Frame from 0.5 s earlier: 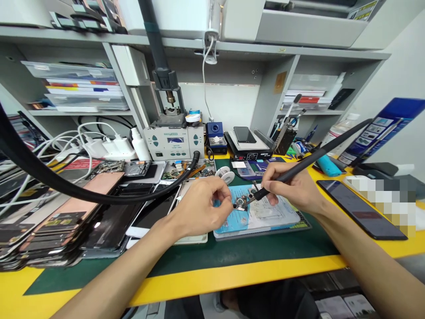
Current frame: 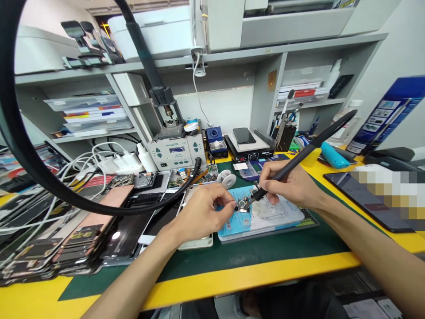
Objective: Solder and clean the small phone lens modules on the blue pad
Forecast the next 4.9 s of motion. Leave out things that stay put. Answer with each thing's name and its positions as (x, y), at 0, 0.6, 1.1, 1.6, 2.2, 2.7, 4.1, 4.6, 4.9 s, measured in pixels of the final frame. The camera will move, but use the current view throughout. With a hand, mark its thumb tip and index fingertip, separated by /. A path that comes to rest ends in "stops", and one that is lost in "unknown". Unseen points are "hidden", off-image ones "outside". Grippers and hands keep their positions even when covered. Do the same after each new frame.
black soldering iron: (296, 160) (298, 157) (297, 158) (298, 158) (300, 158) (300, 158) (304, 156) stops

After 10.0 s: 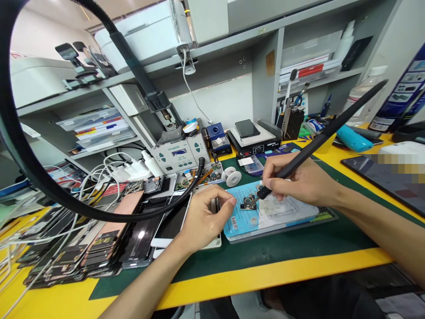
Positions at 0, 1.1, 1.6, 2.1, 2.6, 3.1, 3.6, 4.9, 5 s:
black soldering iron: (311, 148) (314, 146) (317, 145) (317, 146) (314, 149) (316, 151) (322, 151) stops

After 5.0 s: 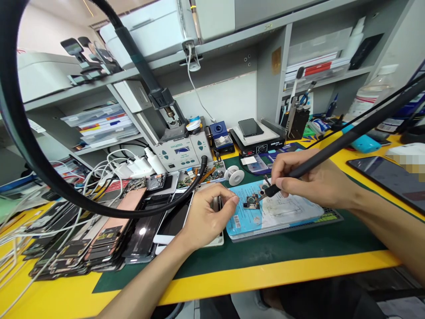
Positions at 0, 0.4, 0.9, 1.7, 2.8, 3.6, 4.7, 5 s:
black soldering iron: (333, 149) (331, 147) (330, 148) (330, 151) (327, 150) (321, 145) (322, 138) (319, 138)
left hand: (237, 199)/(237, 206) (237, 199)/(237, 207) (237, 198)/(237, 206) (238, 198)/(237, 207) (239, 197)/(238, 205) (231, 189)/(231, 197) (221, 183)/(222, 191) (234, 195)/(234, 204)
right hand: (275, 182)/(280, 188) (274, 184)/(279, 189) (271, 184)/(278, 190) (273, 187)/(278, 193) (272, 186)/(280, 192) (266, 159)/(269, 165) (274, 146)/(274, 152) (280, 149)/(282, 158)

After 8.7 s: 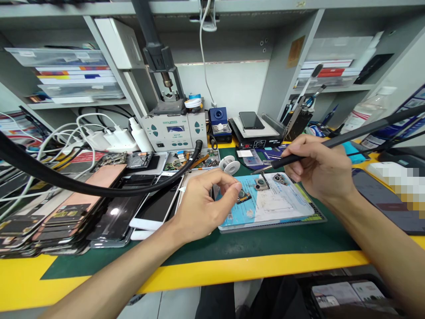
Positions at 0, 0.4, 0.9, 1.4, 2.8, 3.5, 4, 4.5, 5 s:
black soldering iron: (330, 143) (329, 143) (329, 144) (328, 144) (327, 147) (323, 170) stops
right hand: (292, 148)/(290, 155) (292, 148)/(290, 155) (292, 148)/(290, 156) (291, 149)/(290, 155) (289, 155)/(286, 163) (272, 175)/(277, 187) (271, 176)/(274, 186) stops

